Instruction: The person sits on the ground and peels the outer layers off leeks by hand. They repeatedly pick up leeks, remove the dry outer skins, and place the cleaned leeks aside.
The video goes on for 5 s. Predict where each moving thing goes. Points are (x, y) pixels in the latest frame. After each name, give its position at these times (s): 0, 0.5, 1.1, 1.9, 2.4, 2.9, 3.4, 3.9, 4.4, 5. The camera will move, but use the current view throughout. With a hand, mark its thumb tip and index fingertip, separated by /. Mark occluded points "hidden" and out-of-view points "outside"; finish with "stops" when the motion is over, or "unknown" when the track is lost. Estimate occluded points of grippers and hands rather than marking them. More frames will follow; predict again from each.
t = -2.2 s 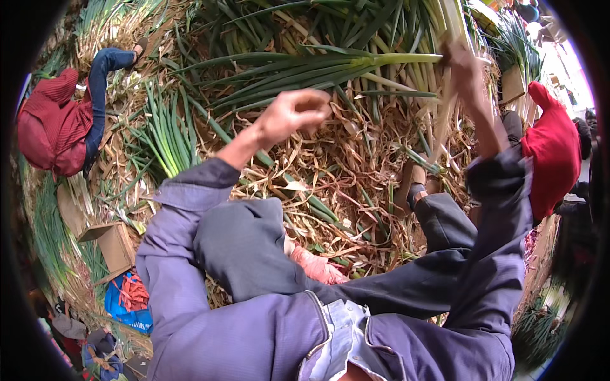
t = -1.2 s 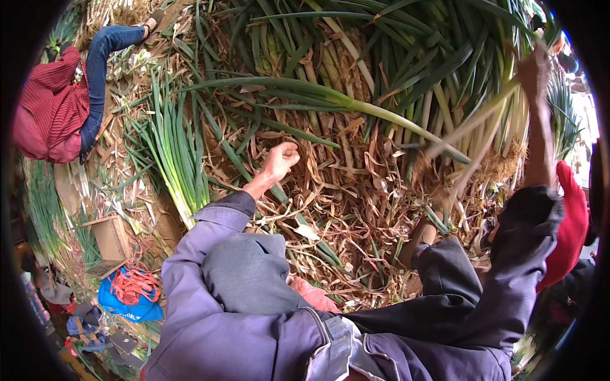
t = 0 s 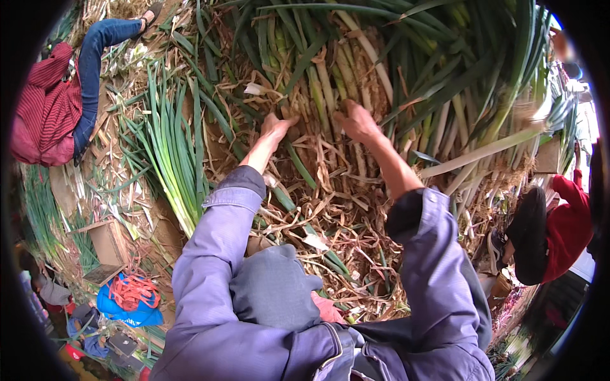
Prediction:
thick leek with dry outer skin: (316, 95) (299, 90) (286, 108) (331, 193) (372, 245) (328, 203) (394, 276) (356, 217) (401, 254) (393, 282)
left hand: (294, 117)/(281, 114) (289, 112)/(294, 116) (271, 117)/(281, 117) (321, 157)/(324, 149) (390, 229)/(396, 201) (338, 131)/(326, 110) (421, 300)/(436, 245) (421, 218)/(401, 200) (466, 258)/(463, 168) (424, 297)/(441, 249)
right hand: (335, 110)/(345, 101) (298, 108)/(323, 104) (281, 132)/(296, 106) (354, 251)/(362, 240) (371, 248)/(370, 240) (358, 268)/(365, 253) (371, 280)/(374, 254) (354, 248)/(364, 248) (445, 236)/(429, 205) (414, 271)/(388, 253)

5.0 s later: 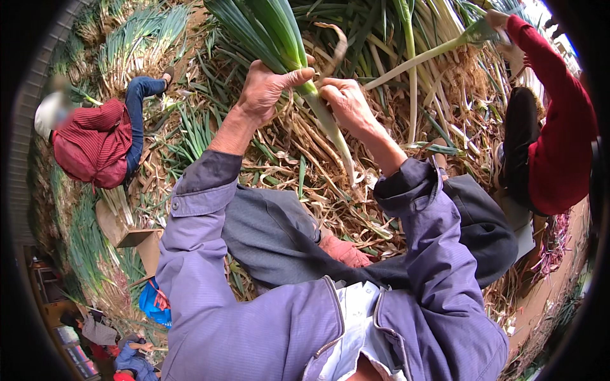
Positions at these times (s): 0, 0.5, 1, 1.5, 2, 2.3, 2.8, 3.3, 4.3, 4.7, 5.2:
thick leek with dry outer skin: (313, 98) (305, 92) (282, 87) (291, 86) (296, 80) (298, 86) (299, 87) (299, 90) (268, 88) (255, 97) (250, 94)
left hand: (308, 74)/(309, 59) (313, 46)/(292, 50) (246, 24)/(274, 20) (228, 25)/(287, 29) (248, 24)/(290, 33) (236, 27)/(281, 25) (235, 30)/(279, 26) (226, 25)/(288, 16) (195, 30)/(226, 40) (176, 40)/(197, 46) (209, 48)/(232, 51)
right hand: (322, 88)/(313, 96) (308, 84)/(314, 86) (370, 164)/(377, 155) (287, 87)/(293, 92) (286, 77)/(302, 83) (306, 69)/(298, 84) (304, 75)/(298, 83) (311, 78)/(303, 87) (331, 91)/(327, 99) (318, 165)/(321, 167) (330, 191)/(326, 209)

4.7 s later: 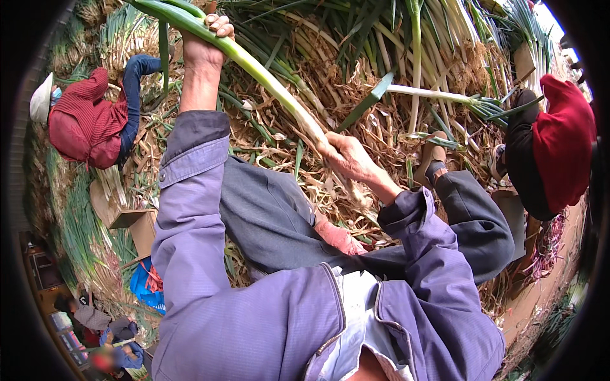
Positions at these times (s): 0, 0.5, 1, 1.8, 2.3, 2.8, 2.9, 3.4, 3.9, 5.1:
thick leek with dry outer skin: (257, 72) (252, 70) (225, 73) (266, 63) (270, 62) (274, 62) (273, 65) (250, 66) (282, 63) (333, 78)
left hand: (180, 14)/(201, 20) (213, 24)/(237, 27) (185, 40)/(199, 49) (242, 13)/(253, 23) (234, 18)/(246, 26) (233, 12)/(257, 14) (236, 11)/(258, 15) (218, 19)/(226, 28) (240, 12)/(258, 9) (320, 39)/(322, 36)
right hand: (318, 146)/(320, 148) (328, 174)/(323, 192) (388, 192)/(398, 182) (320, 140)/(325, 141) (339, 123)/(341, 115) (331, 131)/(340, 126) (328, 133)/(338, 129) (367, 198)/(370, 192) (334, 152)/(337, 161) (338, 72)/(338, 74)

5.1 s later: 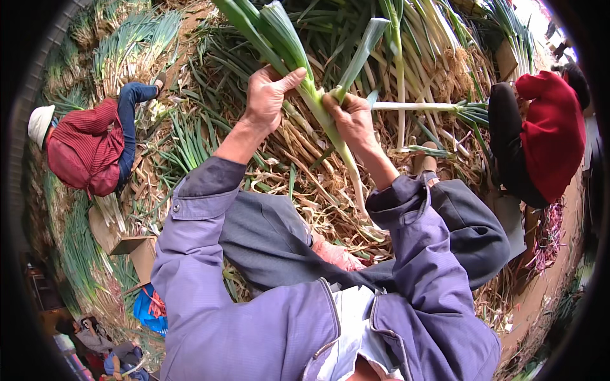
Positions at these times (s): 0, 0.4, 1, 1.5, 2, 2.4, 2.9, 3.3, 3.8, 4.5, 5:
thick leek with dry outer skin: (316, 107) (293, 100) (299, 119) (273, 112) (230, 104) (259, 117) (289, 119) (283, 103) (282, 108) (259, 102) (246, 106)
left hand: (301, 70)/(303, 67) (252, 48)/(267, 39) (287, 63)/(298, 46) (199, 41)/(250, 33) (158, 59)/(188, 57) (191, 42)/(242, 29) (274, 53)/(286, 70) (258, 53)/(278, 60) (258, 55)/(268, 64) (217, 53)/(232, 58) (192, 57)/(206, 60)
right hand: (321, 100)/(321, 101) (346, 183)/(350, 182) (302, 105)/(299, 114) (329, 103)/(318, 108) (366, 190)/(371, 175) (255, 139)/(265, 137) (281, 130)/(282, 129) (287, 111)/(290, 109) (284, 106)/(294, 101) (291, 144)/(300, 126) (356, 214)/(363, 213)

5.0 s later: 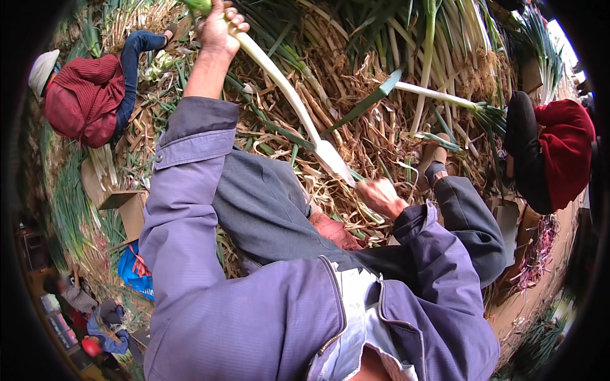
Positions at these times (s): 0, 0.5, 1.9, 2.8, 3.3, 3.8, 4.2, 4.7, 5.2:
thick leek with dry outer skin: (262, 59) (246, 64) (301, 49) (273, 66) (275, 73) (276, 74) (276, 72) (270, 74) (277, 55)
left hand: (210, 0)/(225, 6) (171, 21)/(188, 28) (290, 21)/(292, 23) (264, 18)/(255, 24) (245, 16)/(241, 26) (244, 16)/(243, 23) (241, 19)/(239, 25) (238, 22)/(227, 29) (261, 22)/(240, 26)
right hand: (360, 190)/(367, 190) (381, 156)/(388, 144) (363, 129)/(367, 125) (301, 216)/(303, 205) (318, 162)/(332, 145) (320, 158)/(333, 146) (326, 152)/(336, 147) (328, 146)/(332, 141) (356, 134)/(356, 130)

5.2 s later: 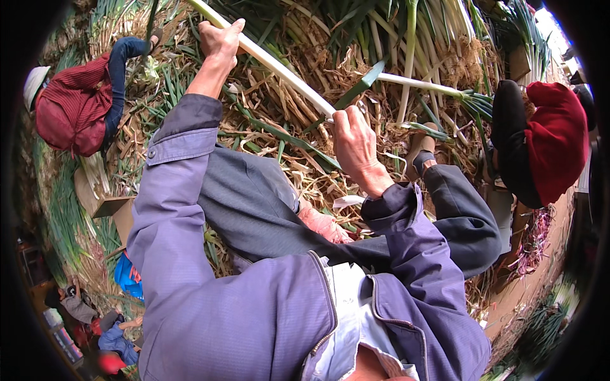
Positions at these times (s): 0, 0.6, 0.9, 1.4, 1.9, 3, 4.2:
thick leek with dry outer skin: (257, 52) (256, 56) (258, 58) (275, 46) (270, 45) (370, 4) (217, 175)
left hand: (242, 21)/(222, 26) (243, 25)/(222, 30) (242, 29)/(227, 36) (241, 25)/(244, 25) (245, 27)/(244, 28) (321, 58)/(321, 34) (247, 188)/(219, 195)
right hand: (338, 126)/(339, 121) (338, 126)/(340, 120) (345, 121)/(345, 114) (357, 109)/(364, 104) (354, 111)/(354, 102) (367, 59)/(367, 62) (367, 197)/(372, 191)

